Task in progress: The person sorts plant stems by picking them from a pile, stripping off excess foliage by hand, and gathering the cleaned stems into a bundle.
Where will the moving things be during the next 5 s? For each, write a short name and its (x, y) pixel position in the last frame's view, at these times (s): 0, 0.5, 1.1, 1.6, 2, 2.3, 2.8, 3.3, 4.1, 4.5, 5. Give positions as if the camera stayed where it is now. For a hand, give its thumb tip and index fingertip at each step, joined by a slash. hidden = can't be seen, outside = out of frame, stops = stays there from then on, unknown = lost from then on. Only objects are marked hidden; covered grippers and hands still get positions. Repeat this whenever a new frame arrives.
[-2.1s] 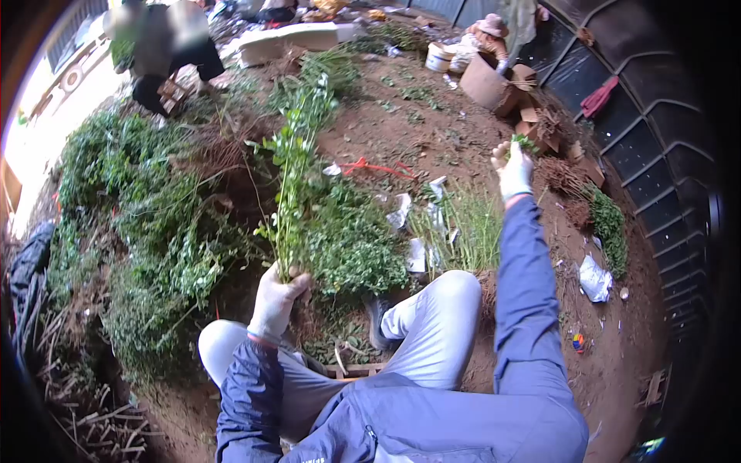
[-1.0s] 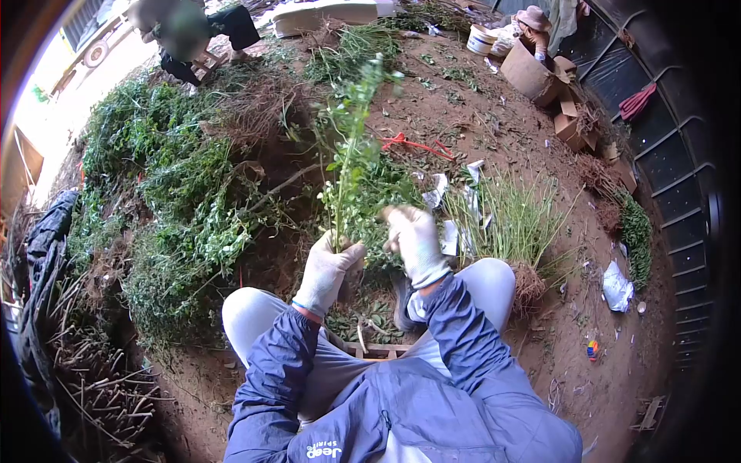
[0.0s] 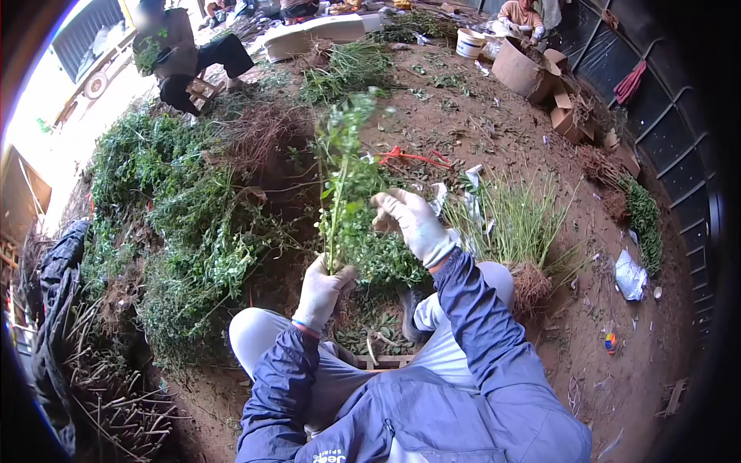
green branching plant stem with roots: (339, 194) (340, 187) (326, 187) (346, 192) (348, 197) (339, 185) (340, 174) (330, 204) (333, 197) stops
left hand: (354, 268)/(345, 267) (353, 265)/(340, 267) (346, 256)/(343, 256) (351, 262)/(349, 259) (343, 262)/(333, 257) (338, 262)/(326, 251) (340, 261)/(327, 252) (338, 264)/(327, 259) (345, 260)/(332, 256) stops
right hand: (385, 194)/(376, 203) (470, 140)/(453, 149) (496, 157)/(486, 152) (346, 239)/(352, 237) (392, 213)/(390, 203) (348, 248)/(345, 229) (338, 243)/(343, 245) (371, 208)/(363, 217) (349, 242)/(350, 215) (388, 198)/(381, 206) (349, 253)/(356, 251)

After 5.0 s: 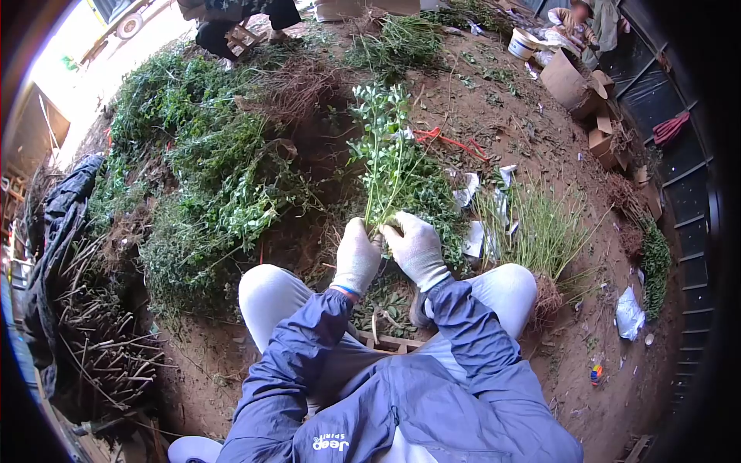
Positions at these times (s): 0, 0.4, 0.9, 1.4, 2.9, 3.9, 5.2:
green branching plant stem with roots: (380, 166) (384, 162) (380, 170) (397, 171) (422, 174) (404, 157) (428, 166)
left hand: (378, 234)/(366, 228) (381, 233)/(369, 226) (387, 235)/(378, 232) (395, 243)/(389, 237) (404, 248)/(398, 243) (370, 218)/(392, 236) (381, 224)/(402, 249)
right hand: (385, 226)/(393, 225) (389, 234)/(399, 208) (448, 188)/(442, 190) (405, 211)/(406, 208) (419, 211)/(417, 206) (443, 195)/(442, 183) (465, 175)/(465, 181)

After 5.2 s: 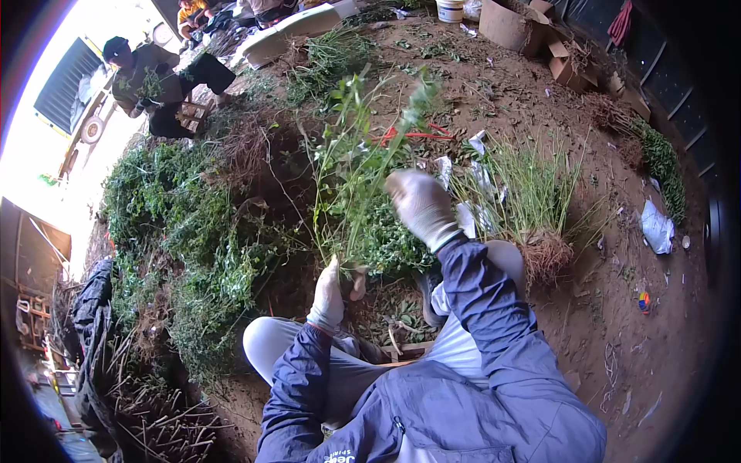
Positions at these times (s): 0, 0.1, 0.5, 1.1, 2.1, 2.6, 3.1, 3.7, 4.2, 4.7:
green branching plant stem with roots: (351, 185) (352, 186) (343, 188) (365, 194) (365, 188) (360, 185) (368, 184) (335, 190) (356, 179) (364, 183)
left hand: (331, 255)/(360, 270) (332, 257)/(363, 270) (327, 254)/(362, 264) (340, 256)/(366, 267) (331, 259)/(364, 271) (328, 259)/(358, 270) (331, 256)/(359, 269) (307, 261)/(333, 275) (329, 255)/(356, 265) (333, 255)/(362, 268)
right hand: (386, 180)/(394, 184) (427, 152)/(432, 159) (362, 212)/(367, 180) (385, 190)/(381, 195) (406, 160)/(405, 170) (453, 138)/(452, 134) (421, 142)/(416, 151) (533, 99)/(520, 110) (393, 166)/(389, 161) (399, 140)/(389, 155)

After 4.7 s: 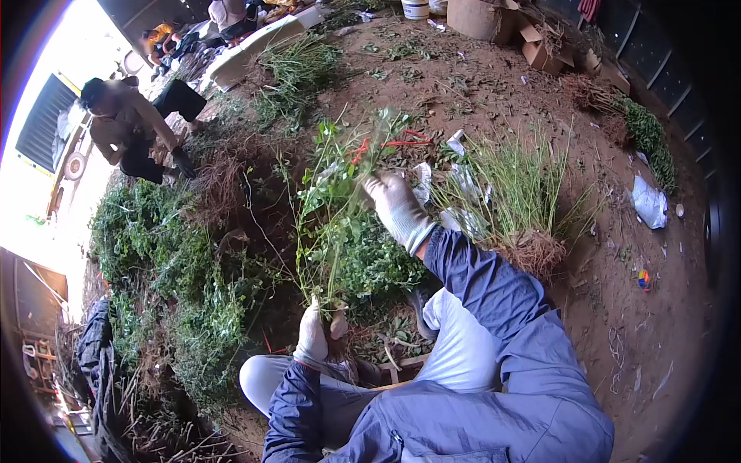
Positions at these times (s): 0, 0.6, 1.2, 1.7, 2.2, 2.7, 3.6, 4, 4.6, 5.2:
green branching plant stem with roots: (332, 220) (346, 232) (331, 221) (332, 224) (345, 222) (328, 219) (330, 216) (331, 212) (317, 214) (316, 215)
left hand: (312, 296)/(343, 305) (315, 307)/(340, 320) (320, 294)/(345, 307) (317, 296)/(345, 311) (317, 297)/(347, 309) (313, 287)/(339, 301) (319, 286)/(334, 309) (318, 286)/(332, 307) (309, 286)/(333, 297) (305, 288)/(327, 309)
right hand: (364, 170)/(355, 188) (510, 124)/(496, 124) (384, 192)/(379, 167) (359, 191)/(361, 185) (429, 157)/(431, 151) (352, 205)/(356, 182) (354, 197)/(369, 191) (367, 181)/(367, 189) (379, 196)/(375, 189) (395, 139)/(390, 148)

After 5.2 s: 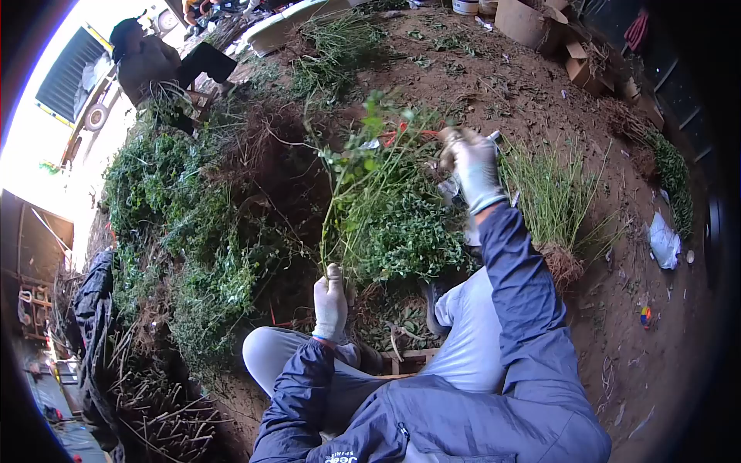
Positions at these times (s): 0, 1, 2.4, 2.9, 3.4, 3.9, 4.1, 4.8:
green branching plant stem with roots: (353, 191) (335, 192) (343, 192) (357, 194) (373, 199) (371, 204) (376, 207) (384, 215)
left hand: (331, 264)/(349, 290) (326, 260)/(352, 273) (342, 262)/(356, 277) (344, 260)/(362, 282) (351, 264)/(362, 288) (353, 266)/(360, 288) (353, 266)/(358, 286) (352, 273)/(349, 275)
right hand: (449, 127)/(441, 135) (406, 173)/(405, 162) (398, 161)/(407, 164) (375, 198)/(373, 190) (408, 158)/(410, 159) (381, 198)/(385, 189) (388, 190)/(393, 185) (407, 175)/(416, 157)

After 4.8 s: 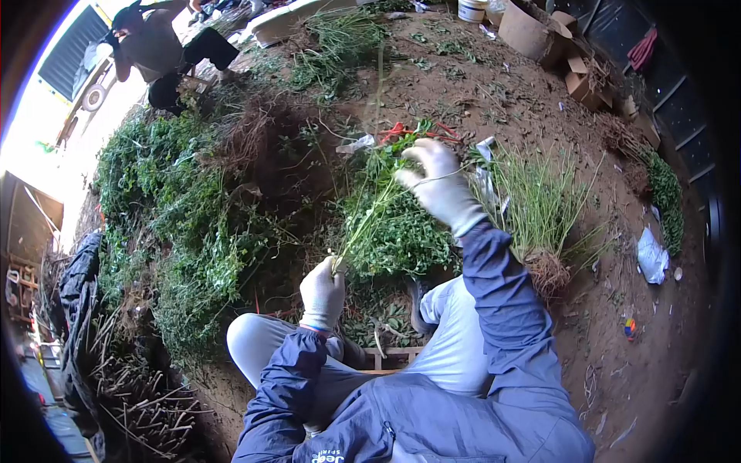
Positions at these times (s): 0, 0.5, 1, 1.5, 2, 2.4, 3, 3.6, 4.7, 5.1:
green branching plant stem with roots: (376, 206) (376, 209) (371, 198) (368, 198) (394, 204) (342, 216) (328, 195) (321, 194) (312, 194) (318, 202)
left hand: (341, 263)/(338, 265) (344, 262)/(338, 266) (337, 259)/(338, 264) (343, 259)/(338, 265) (351, 267)/(345, 266) (326, 269)/(328, 281) (315, 254)/(336, 273) (317, 252)/(344, 265) stops
right hand: (403, 168)/(412, 152) (394, 173)/(402, 177) (459, 144)/(455, 147) (379, 159)/(378, 172) (437, 139)/(425, 150) (535, 149)/(527, 152) (413, 204)/(411, 196) (338, 213)/(349, 189) (386, 154)/(382, 161) (341, 226)/(341, 223)

